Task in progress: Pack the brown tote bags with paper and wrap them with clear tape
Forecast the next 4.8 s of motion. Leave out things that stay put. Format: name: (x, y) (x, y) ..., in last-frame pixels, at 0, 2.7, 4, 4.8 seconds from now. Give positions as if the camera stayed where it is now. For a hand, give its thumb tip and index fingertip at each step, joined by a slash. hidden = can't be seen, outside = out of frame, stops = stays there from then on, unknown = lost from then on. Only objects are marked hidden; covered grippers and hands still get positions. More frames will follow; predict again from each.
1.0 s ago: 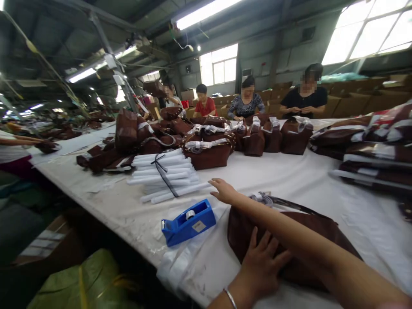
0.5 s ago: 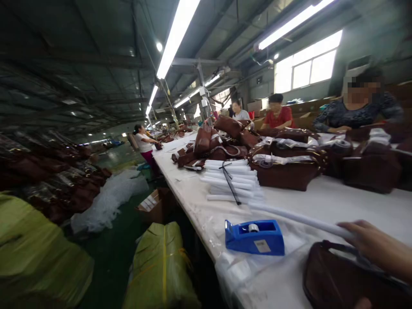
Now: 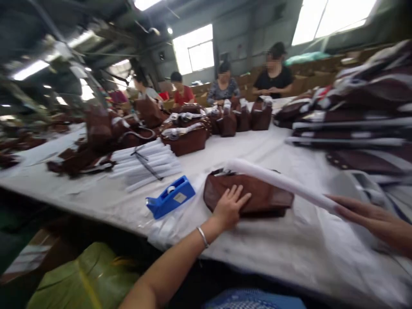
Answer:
brown tote bag: (248, 194) (249, 185) (234, 180) (246, 199)
white paper roll: hidden (255, 205) (255, 184) hidden
left hand: (240, 210)/(251, 195) (240, 207)/(247, 193) (228, 196)/(235, 179) (249, 214)/(264, 208)

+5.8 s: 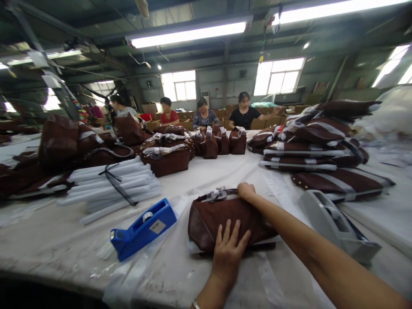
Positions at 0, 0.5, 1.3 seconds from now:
translucent wrapping strip: (271, 277) (272, 275) (253, 219)

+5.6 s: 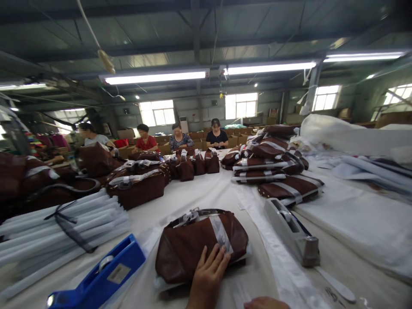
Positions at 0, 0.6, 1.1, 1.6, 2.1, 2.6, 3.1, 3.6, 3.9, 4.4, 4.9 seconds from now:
translucent wrapping strip: (220, 233) (219, 231) (221, 236) (220, 236) (220, 237) (221, 242) stops
left hand: (219, 266)/(230, 253) (224, 273)/(230, 255) (225, 274)/(230, 258) (224, 269)/(229, 259) (224, 273)/(228, 261) (224, 273)/(227, 265) (223, 272)/(225, 269) (217, 260)/(227, 251) stops

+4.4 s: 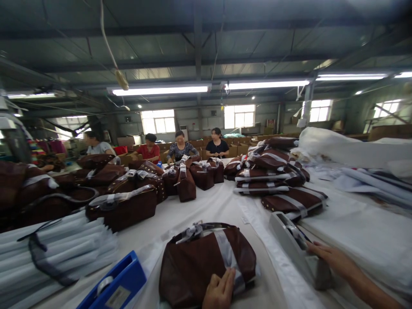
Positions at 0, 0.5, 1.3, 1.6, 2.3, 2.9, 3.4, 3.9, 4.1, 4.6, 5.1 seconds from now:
brown tote bag: (207, 264) (208, 265) (202, 264) (204, 265) (202, 268) (206, 265) (208, 262) (209, 264) (209, 264) (208, 263) (198, 251)
translucent wrapping strip: (229, 257) (229, 259) (227, 253) (228, 257) (230, 256) (228, 257) (227, 255) (233, 273) (224, 248) (227, 257) (215, 238)
piece of clear tape: hidden hidden (347, 302) (337, 291) (327, 276) (227, 254) (226, 254) hidden hidden hidden hidden
left hand: (224, 282)/(233, 270) (223, 284)/(233, 271) (220, 296)/(234, 269) (220, 292)/(233, 271) (224, 295)/(234, 270) (229, 291)/(233, 275) (228, 290)/(232, 274) (193, 304)/(202, 276) outside/(192, 287) outside/(193, 286) (178, 304)/(185, 274)

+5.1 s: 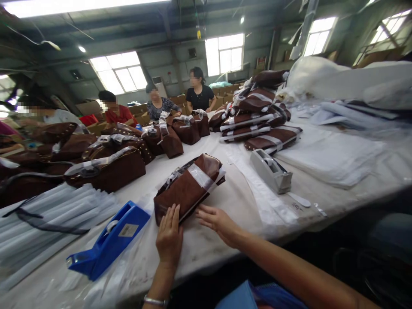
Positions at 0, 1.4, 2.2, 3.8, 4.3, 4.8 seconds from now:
brown tote bag: (188, 189) (166, 180) (214, 191) (214, 192) (212, 192) (211, 193)
translucent wrapping strip: (202, 178) (170, 167) (223, 176) (227, 187) (229, 191) (230, 194)
translucent wrapping strip: hidden hidden (203, 237) hidden (183, 180) (183, 174)
left hand: (178, 223)/(179, 205) (158, 212)/(145, 205) (197, 217)/(204, 208) stops
right hand: (200, 214)/(194, 208) (211, 208)/(210, 192) (200, 184)/(194, 185) unknown

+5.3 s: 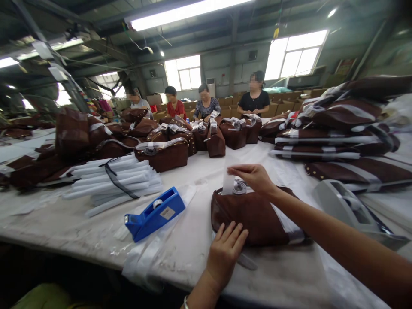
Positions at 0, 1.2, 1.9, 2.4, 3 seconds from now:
translucent wrapping strip: (229, 182) (232, 218) stops
left hand: (239, 242)/(247, 232) (222, 247)/(241, 228) (232, 242)/(242, 227) (232, 249)/(242, 240) (230, 253)/(241, 248)
right hand: (231, 172)/(229, 170) (251, 264)/(260, 261) outside/(252, 307) outside (262, 282)/(247, 281)

